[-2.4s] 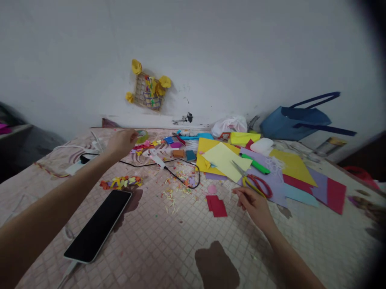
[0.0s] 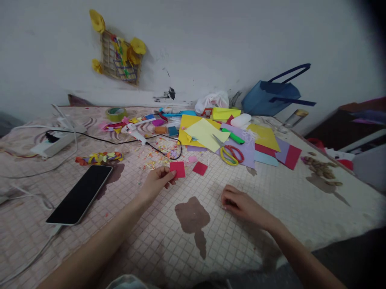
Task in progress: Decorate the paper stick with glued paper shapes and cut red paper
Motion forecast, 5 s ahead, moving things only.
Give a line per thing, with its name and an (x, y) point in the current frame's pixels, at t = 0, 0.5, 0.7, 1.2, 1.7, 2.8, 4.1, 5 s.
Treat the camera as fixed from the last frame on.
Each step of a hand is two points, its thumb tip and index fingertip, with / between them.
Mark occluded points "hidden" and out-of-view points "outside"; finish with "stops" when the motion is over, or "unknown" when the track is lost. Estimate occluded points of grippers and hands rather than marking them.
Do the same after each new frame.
red paper square: (177, 169) (169, 167) (173, 169) (173, 178) (174, 176) (174, 179) (174, 175) (171, 175)
scissors with yellow and red handles: (226, 150) (226, 150) (226, 150) (226, 150) (226, 150) (226, 150) (225, 150) (189, 164)
left hand: (177, 172)/(174, 177) (169, 169)/(166, 174) (168, 168)/(170, 176) (171, 171)/(167, 181) (167, 167)/(171, 179) (172, 175)/(169, 179) (172, 174)/(165, 179) (170, 174)/(165, 179)
right hand: (226, 208)/(227, 209) (182, 157)/(181, 158) (176, 167)/(182, 171) (176, 169)/(179, 175) (178, 168)/(182, 172) (175, 176)/(179, 177) (227, 156)/(232, 151) (177, 176)/(184, 173)

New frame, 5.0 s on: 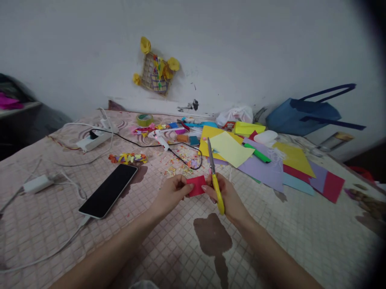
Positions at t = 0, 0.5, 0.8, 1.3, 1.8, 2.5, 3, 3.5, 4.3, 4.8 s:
red paper square: (196, 185) (193, 193) (194, 193) (191, 185) (180, 170) stops
scissors with yellow and red handles: (214, 177) (215, 180) (216, 180) (213, 180) (200, 194) stops
left hand: (196, 184)/(189, 188) (196, 185)/(189, 190) (198, 186)/(193, 189) (191, 179)/(186, 184) (177, 167)/(175, 172) (177, 165)/(170, 170) stops
right hand: (202, 187)/(209, 185) (201, 191)/(206, 186) (203, 188)/(208, 185) (205, 184)/(205, 187) (197, 199)/(192, 201) (200, 203)/(191, 199) (200, 205)/(193, 200) (201, 203)/(193, 201) (199, 203)/(193, 202) (200, 200)/(195, 203)

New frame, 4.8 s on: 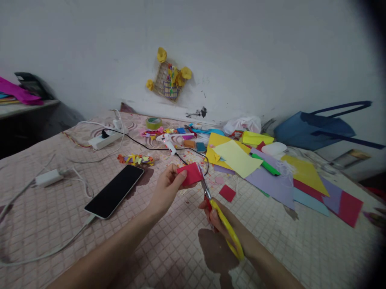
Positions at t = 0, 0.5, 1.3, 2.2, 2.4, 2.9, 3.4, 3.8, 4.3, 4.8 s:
red paper square: (190, 174) (190, 174) (190, 174) (189, 174) (188, 172) (203, 201) (187, 178) stops
scissors with yellow and red handles: (211, 201) (211, 201) (211, 201) (211, 202) (211, 202) (230, 190) (210, 200) (208, 203) stops
left hand: (187, 171)/(181, 176) (186, 171)/(181, 176) (187, 171)/(180, 176) (187, 171)/(180, 176) (187, 170)/(179, 175) (209, 198)/(202, 199) (189, 172)/(183, 179) (187, 170)/(182, 175) stops
right hand: (209, 209)/(202, 212) (208, 207)/(206, 216) (203, 210)/(209, 219) unknown

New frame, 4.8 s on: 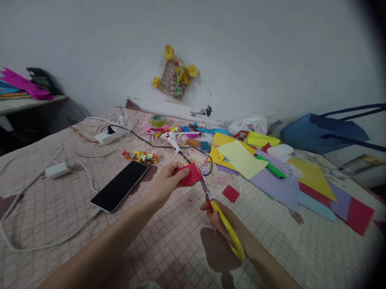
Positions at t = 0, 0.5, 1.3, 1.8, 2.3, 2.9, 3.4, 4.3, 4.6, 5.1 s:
right hand: (209, 210)/(204, 213) (206, 210)/(208, 218) (202, 214)/(210, 220) (211, 212)/(203, 217) (209, 212)/(203, 217) (208, 209)/(206, 218) (204, 214)/(210, 222) (210, 212)/(204, 219) (210, 212)/(206, 219) (204, 213)/(211, 222)

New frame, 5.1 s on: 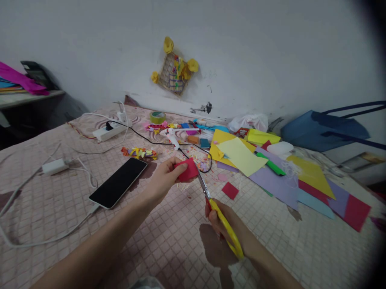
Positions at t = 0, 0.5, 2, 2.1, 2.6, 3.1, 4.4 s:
right hand: (203, 210)/(210, 219) (206, 209)/(206, 217) (204, 211)/(209, 218) (204, 211)/(209, 219) (208, 210)/(203, 216) (210, 209)/(205, 217) (205, 208)/(210, 219)

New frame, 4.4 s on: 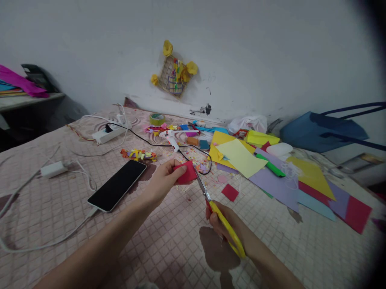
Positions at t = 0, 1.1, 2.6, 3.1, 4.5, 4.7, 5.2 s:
right hand: (205, 210)/(210, 222) (203, 216)/(211, 221) (208, 212)/(205, 219) (208, 212)/(203, 218) (207, 212)/(206, 222) (210, 213)/(203, 219) (208, 212)/(203, 219)

